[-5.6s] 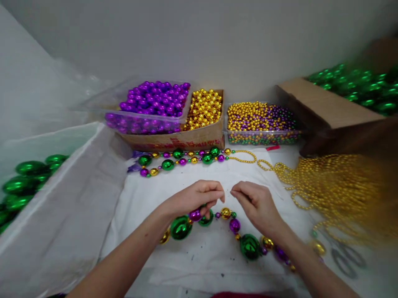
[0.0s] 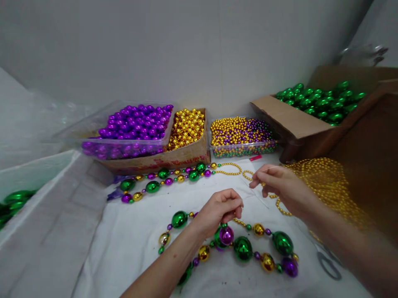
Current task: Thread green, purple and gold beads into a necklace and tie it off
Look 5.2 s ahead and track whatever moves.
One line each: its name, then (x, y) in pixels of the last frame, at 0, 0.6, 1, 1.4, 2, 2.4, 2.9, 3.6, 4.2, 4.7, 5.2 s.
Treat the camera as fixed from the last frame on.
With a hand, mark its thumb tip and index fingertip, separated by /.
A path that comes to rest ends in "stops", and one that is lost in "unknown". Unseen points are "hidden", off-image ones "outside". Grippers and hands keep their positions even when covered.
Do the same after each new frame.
green, purple and gold bead necklace: (231, 243) (234, 242) (233, 241) (231, 240) (230, 240) (228, 242) (228, 242) (219, 246) (220, 250) (220, 252) (229, 248)
black-handled scissors: (326, 261) (326, 261) (323, 246) (292, 238) (275, 219) (314, 240) (319, 248) (328, 263) stops
left hand: (243, 201)/(240, 206) (253, 205)/(248, 209) (248, 204)/(244, 208) (245, 202)/(241, 207) (245, 204)/(241, 208) (240, 200)/(236, 206) (239, 201)/(237, 206) (235, 207)/(234, 211) (244, 213)/(241, 216) (244, 229)/(242, 228) (239, 224)/(238, 226)
right hand: (256, 175)/(255, 180) (340, 262)/(330, 254) (340, 265)/(331, 248) (310, 248)/(287, 251) (275, 219)/(267, 223) (317, 253)/(314, 239) unknown

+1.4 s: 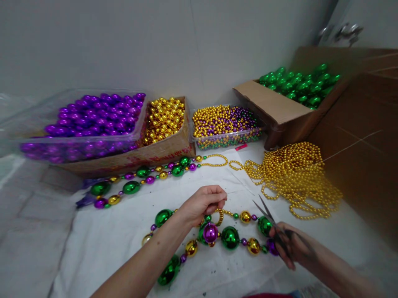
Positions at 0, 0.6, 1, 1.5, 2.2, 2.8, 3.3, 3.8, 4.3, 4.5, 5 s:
green, purple and gold bead necklace: (215, 237) (213, 237) (210, 239) (211, 240) (203, 244) (204, 248) (203, 250) (214, 244) (217, 244) (218, 245) (209, 242)
black-handled scissors: (274, 227) (258, 210) (295, 222) (301, 229) (310, 242) stops
left hand: (228, 196)/(224, 201) (228, 197)/(225, 202) (222, 194)/(220, 200) (222, 195)/(221, 200) (218, 201)/(218, 206) (227, 206)/(225, 209) (227, 224)/(226, 222) (223, 219)/(222, 221) (224, 221)/(225, 223) (228, 222)/(226, 224) (224, 213)/(220, 224)
right hand: (291, 233)/(271, 237) (258, 209)/(252, 213) (298, 233)/(295, 220) unknown

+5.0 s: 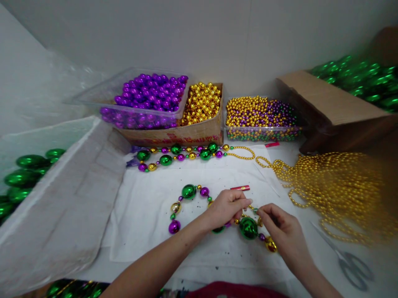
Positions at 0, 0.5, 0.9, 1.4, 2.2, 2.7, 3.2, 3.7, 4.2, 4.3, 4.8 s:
green, purple and gold bead necklace: (233, 223) (227, 226) (227, 227) (228, 229) (245, 228) (229, 224) (226, 228) (224, 231) (227, 229) (231, 230) (233, 214)
left hand: (252, 201)/(245, 210) (252, 200)/(245, 210) (254, 202)/(245, 211) (255, 204)/(248, 213) (258, 215)/(258, 213) (252, 202)/(247, 208) (253, 211)/(248, 214) (248, 220)/(244, 225) (233, 212)/(236, 218) (230, 217)/(232, 225) (219, 207)/(217, 221)
right hand: (259, 212)/(258, 221) (260, 223)/(253, 212) (260, 223)/(253, 218) (260, 223)/(252, 217) (260, 213)/(262, 218) (260, 213)/(261, 218) (262, 214)/(257, 216) (250, 216)/(244, 223) (263, 214)/(266, 220) (268, 217)/(271, 224) (276, 211)/(281, 224)

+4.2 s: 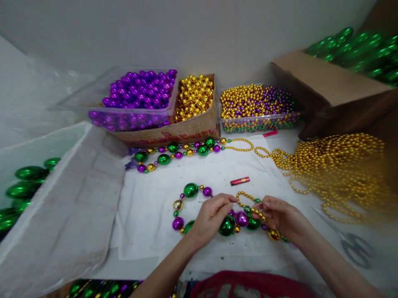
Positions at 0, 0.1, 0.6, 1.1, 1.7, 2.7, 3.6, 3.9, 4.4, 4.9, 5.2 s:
green, purple and gold bead necklace: (227, 222) (231, 223) (231, 207) (234, 217) (232, 222) (201, 283) (202, 230) (206, 222) (205, 230) (205, 228) (209, 228)
left hand: (232, 204)/(235, 210) (229, 210)/(232, 217) (217, 202)/(216, 215) (226, 224)/(224, 234) (233, 238)/(232, 248) (94, 203)/(76, 228) (148, 191)/(141, 206) (170, 199)/(163, 212) (178, 213)/(177, 221) (203, 222)/(203, 231) (210, 225)/(209, 232)
right hand: (263, 204)/(266, 209) (268, 206)/(271, 213) (274, 201)/(280, 213) (256, 225)/(262, 236) (252, 264)/(258, 268) (171, 201)/(171, 195) (192, 194)/(196, 194) (209, 203)/(211, 205) (215, 223)/(217, 225) (220, 212)/(220, 219) (222, 209)/(223, 217)

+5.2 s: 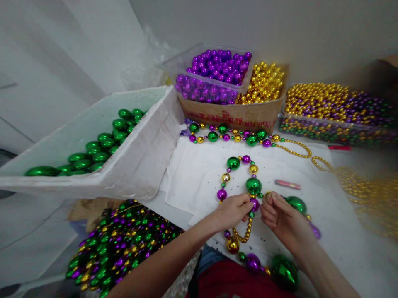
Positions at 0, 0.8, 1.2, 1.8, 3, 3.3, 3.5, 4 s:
green, purple and gold bead necklace: (252, 209) (253, 213) (256, 211) (257, 213) (254, 210) (256, 211) (259, 213) (261, 213)
left hand: (253, 206)/(249, 212) (254, 217)/(244, 219) (254, 216)/(250, 221) (252, 221)/(250, 227) (259, 250)/(256, 252) (261, 241)/(257, 245) (259, 234)/(257, 239) (262, 233)/(256, 240)
right hand: (272, 197)/(272, 205) (269, 202)/(272, 213) (278, 198)/(282, 210) (267, 202)/(270, 209) unknown

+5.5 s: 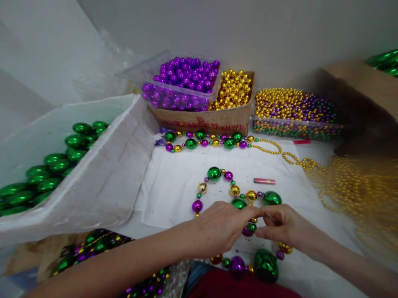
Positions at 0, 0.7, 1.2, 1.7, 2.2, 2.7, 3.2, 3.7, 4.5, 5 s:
green, purple and gold bead necklace: (248, 227) (253, 194) (219, 160) (168, 109) (205, 158) (215, 183) (207, 164) (208, 159) (216, 177) (217, 180)
left hand: (245, 227)/(259, 214) (241, 155)/(242, 158) unknown
right hand: (254, 232)/(250, 225) (261, 158)/(262, 157) unknown

